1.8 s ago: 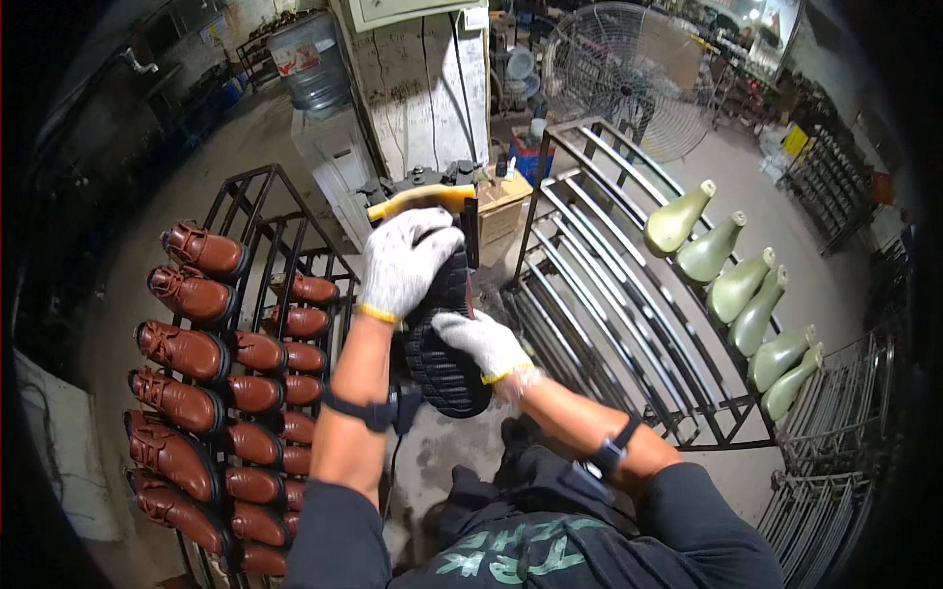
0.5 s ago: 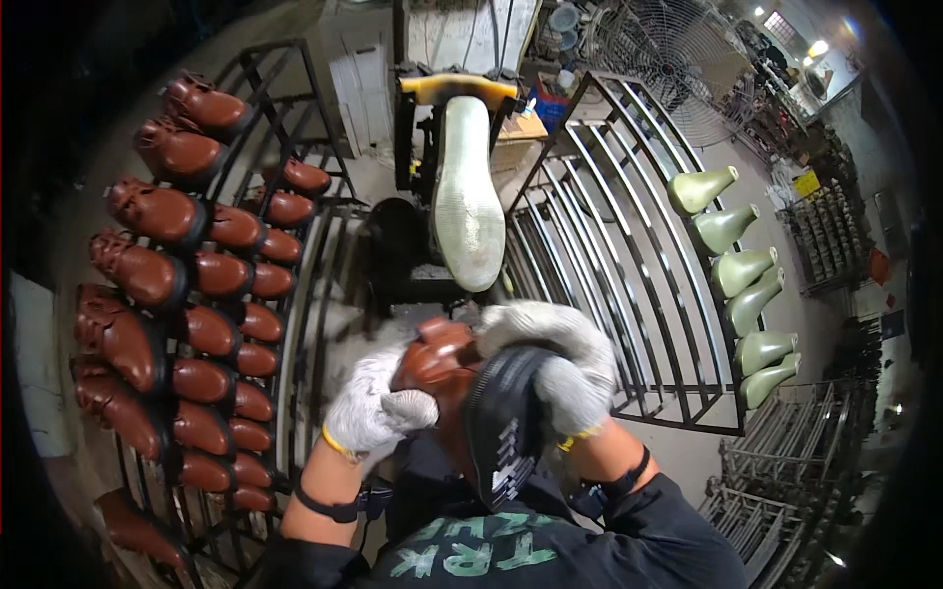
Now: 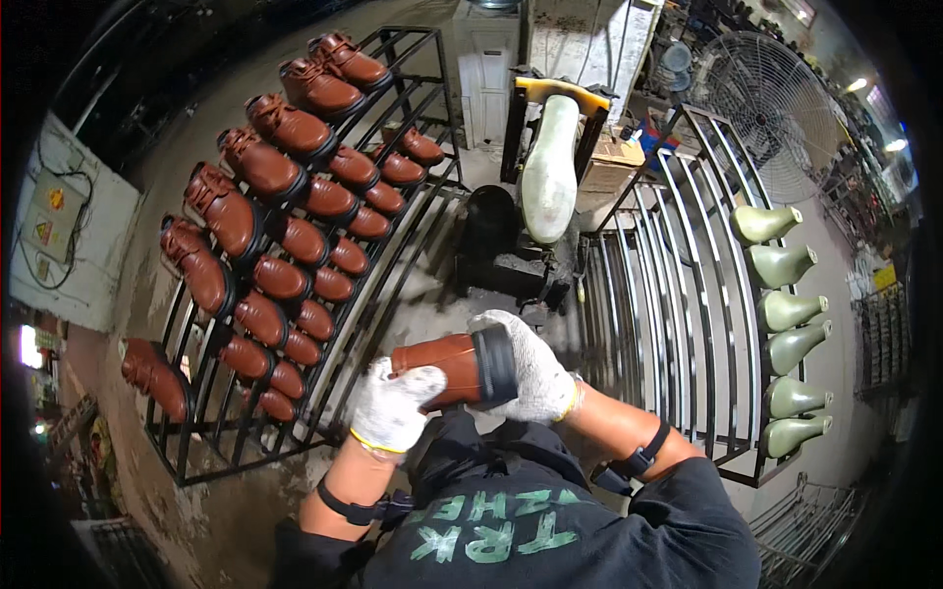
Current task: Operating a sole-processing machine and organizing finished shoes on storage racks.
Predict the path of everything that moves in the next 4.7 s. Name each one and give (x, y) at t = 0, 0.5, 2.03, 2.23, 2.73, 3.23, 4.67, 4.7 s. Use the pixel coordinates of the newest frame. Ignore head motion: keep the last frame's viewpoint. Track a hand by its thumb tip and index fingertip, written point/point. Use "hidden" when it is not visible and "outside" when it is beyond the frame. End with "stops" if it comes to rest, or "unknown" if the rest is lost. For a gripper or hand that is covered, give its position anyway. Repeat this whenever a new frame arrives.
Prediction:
brown leather boot with black sole: (454, 371) (352, 400) (170, 291) stops
brown leather boot with black sole: (155, 378) (155, 378) (119, 394) (174, 334) (390, 187) (521, 198) (580, 210) (583, 209)
pale green shoe last: (550, 171) (550, 171) (550, 171) (557, 179) (625, 223) (727, 185) (740, 185) (740, 185)
left hand: (429, 387)/(434, 366) (374, 412)/(366, 395) (229, 241)/(242, 242) (297, 185)/(311, 187) (522, 124)/(531, 131) (593, 163)/(599, 171) (447, 222)/(444, 205) (445, 220)/(440, 202)
right hand: (482, 411)/(483, 321) (401, 420)/(378, 346) (584, 193)/(585, 185) (546, 149)/(583, 112) (630, 229)/(625, 217) (715, 196)/(714, 193) (599, 184)/(614, 167) (595, 172)/(617, 154)

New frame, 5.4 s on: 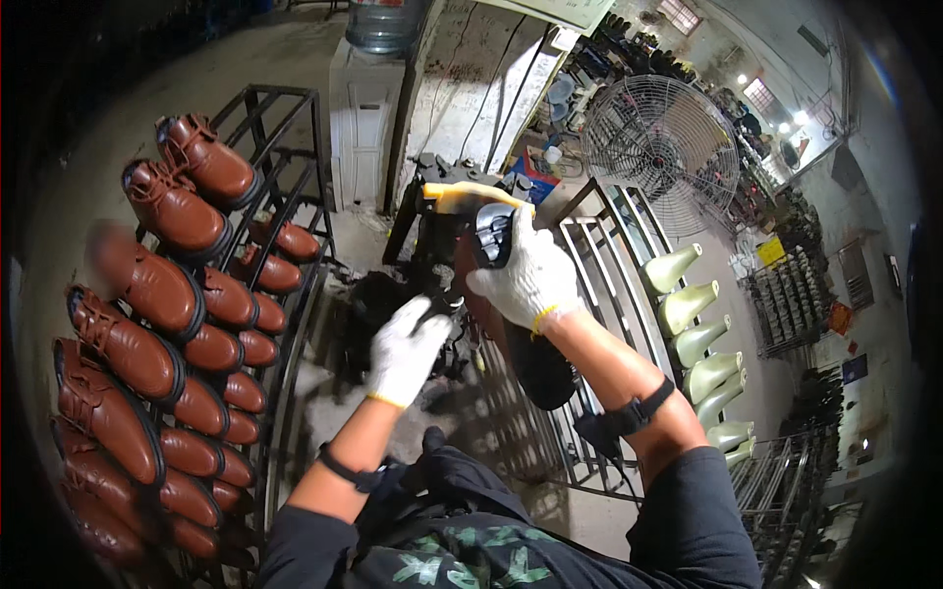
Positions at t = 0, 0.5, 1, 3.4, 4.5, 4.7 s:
brown leather boot with black sole: (103, 530) (103, 530) (103, 530) (103, 530) (116, 538) (121, 564)
brown leather boot with black sole: (513, 309) (507, 293) (511, 329) (515, 500) hidden hidden
left hand: (434, 328)/(426, 311) (424, 319)/(451, 307) (446, 349)/(468, 336) (453, 502)/(434, 482) unknown
right hand: (482, 279)/(531, 213) (508, 299)/(493, 280) (505, 351)/(496, 338) (546, 503)/(538, 444) (389, 471)/(386, 464) (368, 504)/(358, 486)

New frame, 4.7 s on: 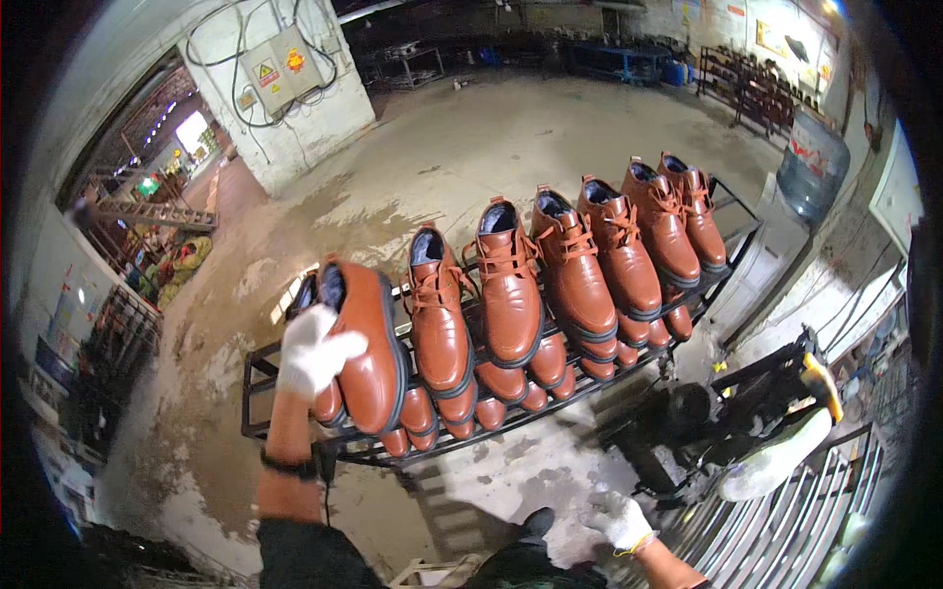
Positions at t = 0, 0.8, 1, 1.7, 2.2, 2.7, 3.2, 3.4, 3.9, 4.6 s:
brown leather boot with black sole: (364, 346) (584, 510) (582, 518) (383, 404) (398, 333) stops
brown leather boot with black sole: (317, 361) (317, 361) (317, 361) (316, 359) (316, 359) hidden hidden hidden (408, 339) hidden
brown leather boot with black sole: (634, 328) (634, 328) (634, 328) (634, 328) (634, 328) (634, 328) (634, 328) (634, 328) (661, 316) (693, 418)
pale green shoe last: (776, 458) (776, 458) (776, 458) (776, 458) (776, 458) (793, 469) (860, 495) (852, 484) hidden hidden
left hand: (365, 349)/(345, 344) (571, 536)/(540, 484) (585, 519)/(568, 501) (376, 403)/(371, 397) (322, 308)/(310, 307) (597, 483)/(600, 467) (803, 514)/(804, 520) (819, 526)/(824, 509) (643, 323)/(634, 315) (690, 418)/(688, 403)
right hand: (584, 523)/(590, 508) (594, 554)/(629, 461) (598, 555)/(624, 475) (527, 488)/(519, 467) (594, 523)/(593, 504) (787, 448)/(811, 433) (857, 492)/(871, 467) (861, 484)/(864, 479) unknown

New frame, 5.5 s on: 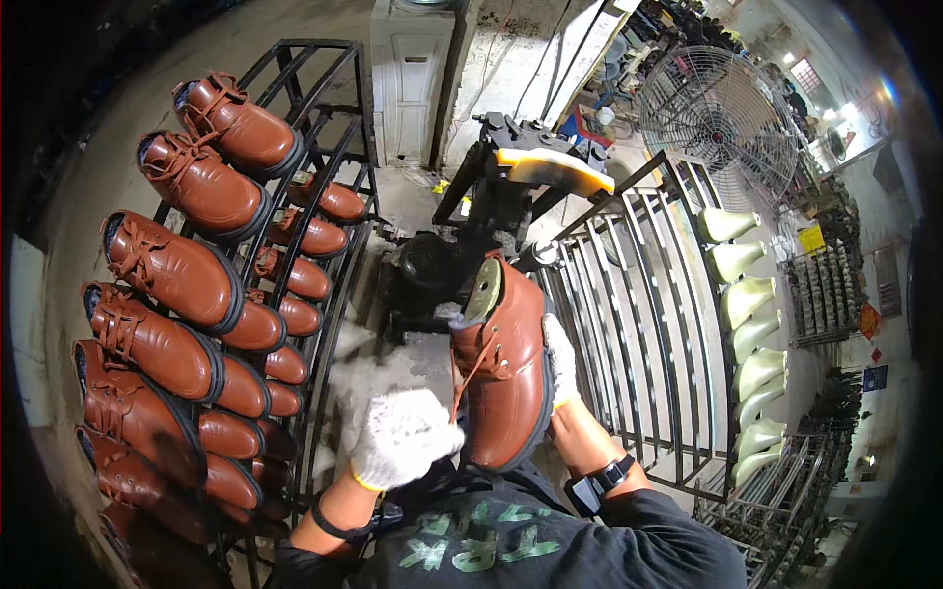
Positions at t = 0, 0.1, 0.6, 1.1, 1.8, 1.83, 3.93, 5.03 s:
brown leather boot with black sole: (502, 365) (500, 371) (511, 369) (524, 366) (596, 295) (599, 293) (561, 306) (475, 446)
pale green shoe last: (483, 292) (475, 305) (484, 304) (494, 302) hidden hidden hidden (540, 303)
left hand: (451, 428)/(444, 430) (445, 437)/(439, 437) (466, 433)/(455, 430) (435, 426)/(437, 430) (463, 387)/(460, 385) (464, 384)/(460, 383) (571, 319)/(531, 238) (470, 450)/(463, 442)
right hand: (546, 320)/(519, 315) (544, 323)/(519, 318) (552, 321)/(530, 315) (565, 318)/(539, 312) (606, 260)/(621, 235) (606, 258)/(622, 234) (564, 334)/(560, 321) (508, 469)/(499, 410)

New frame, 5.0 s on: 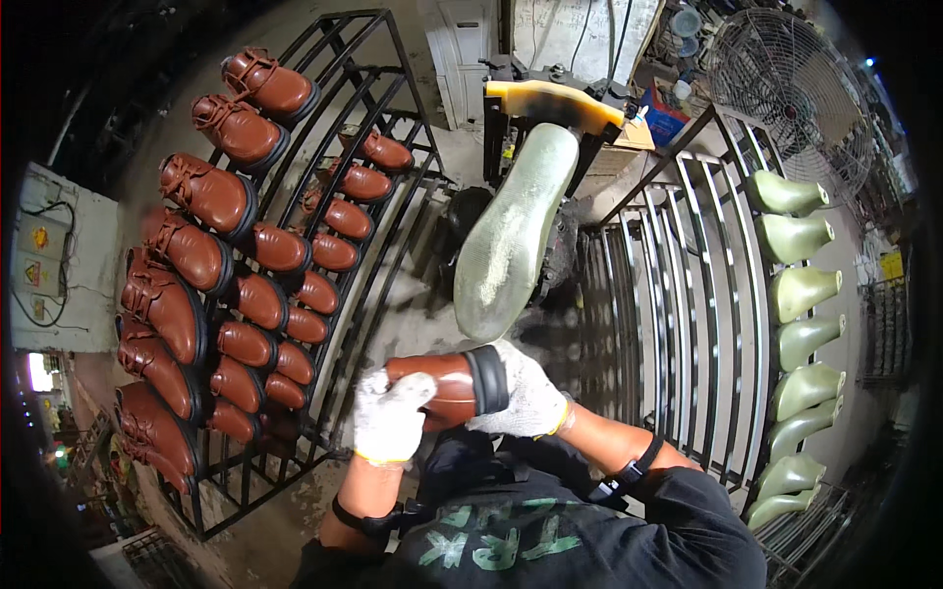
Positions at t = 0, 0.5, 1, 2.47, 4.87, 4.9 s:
brown leather boot with black sole: (446, 386) (423, 334) (345, 186) (339, 163) stops
left hand: (422, 379)/(419, 369) (397, 355)/(380, 337) (315, 147)/(301, 140) (470, 384)/(466, 372) (253, 217)/(230, 244) (249, 217)/(227, 244)
right hand: (471, 418)/(475, 350) (452, 310)/(447, 294) (610, 293)/(598, 279) (722, 463)/(712, 469) (532, 268)/(527, 268) (533, 263)/(526, 266)

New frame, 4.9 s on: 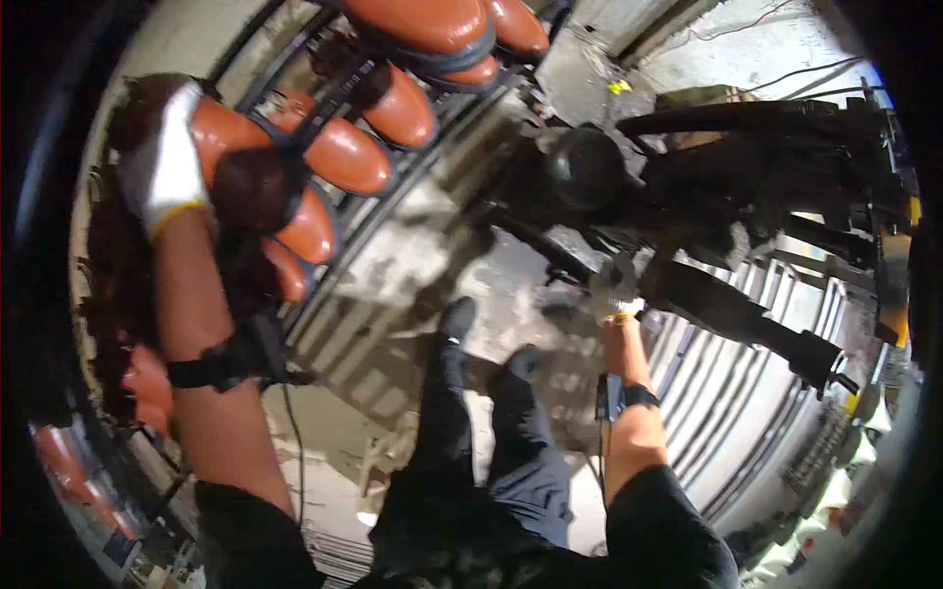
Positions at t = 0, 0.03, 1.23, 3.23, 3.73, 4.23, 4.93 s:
brown leather boot with black sole: (228, 150) (221, 153) (772, 417) (765, 374) (790, 414) (593, 523) (424, 508)
left hand: (188, 93)/(148, 143) (179, 95)/(142, 145) (636, 499)/(638, 459) (704, 485)/(719, 466) (760, 499)/(773, 468) (575, 521)/(597, 493) (419, 552)/(385, 514)
right hand: (612, 268)/(605, 265) (614, 260)/(606, 262) (845, 475)/(876, 416) (742, 502)/(756, 483) unknown

